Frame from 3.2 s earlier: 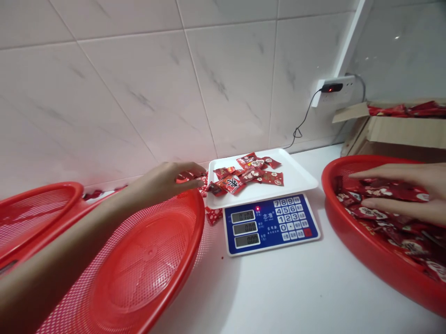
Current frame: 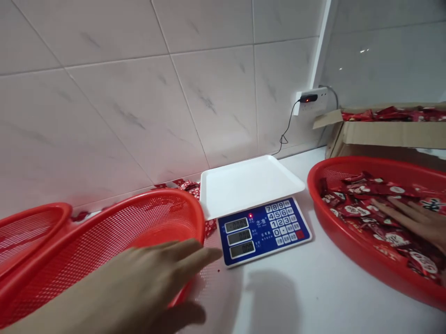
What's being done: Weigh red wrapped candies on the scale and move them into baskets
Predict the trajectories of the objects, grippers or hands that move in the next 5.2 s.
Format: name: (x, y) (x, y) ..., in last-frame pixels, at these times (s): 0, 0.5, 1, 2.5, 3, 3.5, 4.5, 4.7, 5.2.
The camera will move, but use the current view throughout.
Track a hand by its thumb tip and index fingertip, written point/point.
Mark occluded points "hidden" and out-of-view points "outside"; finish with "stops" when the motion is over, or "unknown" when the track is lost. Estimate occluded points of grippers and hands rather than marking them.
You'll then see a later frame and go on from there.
batch of red wrapped candies: hidden hidden (359, 208) (240, 184) stops
red plastic basket full of candies: (385, 223) (383, 217) (391, 222) (384, 217) (384, 217) (379, 217) (373, 216) stops
left hand: (211, 292)/(221, 250) (265, 221)/(265, 209) (229, 219)/(233, 210) (200, 222)/(206, 215) (192, 240)/(203, 230) (179, 250)/(191, 233) (178, 263)/(190, 239) (178, 262)/(192, 242) (177, 264)/(191, 243)

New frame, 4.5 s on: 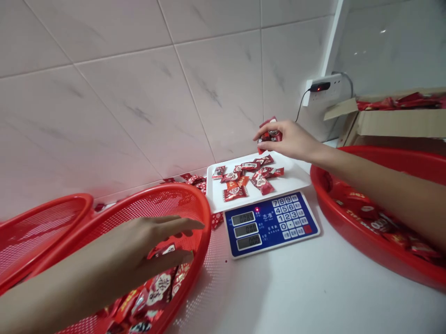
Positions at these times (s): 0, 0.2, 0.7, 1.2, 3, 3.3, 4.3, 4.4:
small handful of red wrapped candies: (269, 135) (268, 143) (263, 138) (258, 162) hidden hidden hidden hidden
left hand: (187, 252)/(198, 230) (187, 251)/(200, 232) (186, 253)/(200, 234) (188, 254)/(200, 233) (194, 258)/(205, 248) (228, 204)/(225, 160) (251, 198)/(247, 161) (252, 197)/(247, 161)
right hand: (258, 148)/(253, 141) (253, 156)/(249, 144) (254, 153)/(246, 151) (253, 181)/(250, 173) (384, 203)/(356, 187) (259, 179)/(248, 151) (257, 196)/(246, 158) (256, 196)/(246, 159)

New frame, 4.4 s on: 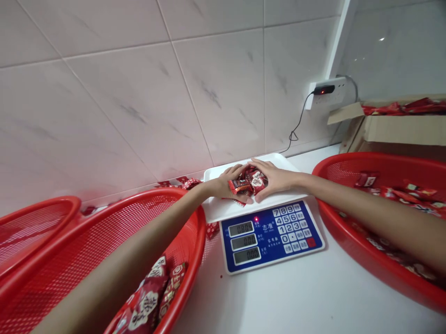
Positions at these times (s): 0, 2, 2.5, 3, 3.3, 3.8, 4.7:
batch of red wrapped candies: (248, 182) (250, 183) (245, 174) (251, 173) (254, 173) (258, 172) (213, 163)
left hand: (252, 205)/(247, 165) (235, 206)/(236, 161) (253, 191)/(254, 181) (260, 195)/(259, 162) (269, 192)/(258, 159) (265, 188)/(261, 163) (227, 175)/(221, 161)
right hand: (256, 203)/(245, 162) (266, 203)/(254, 157) (251, 194)/(247, 176) (250, 189)/(243, 166) (250, 197)/(239, 162) (254, 158)/(242, 160) unknown

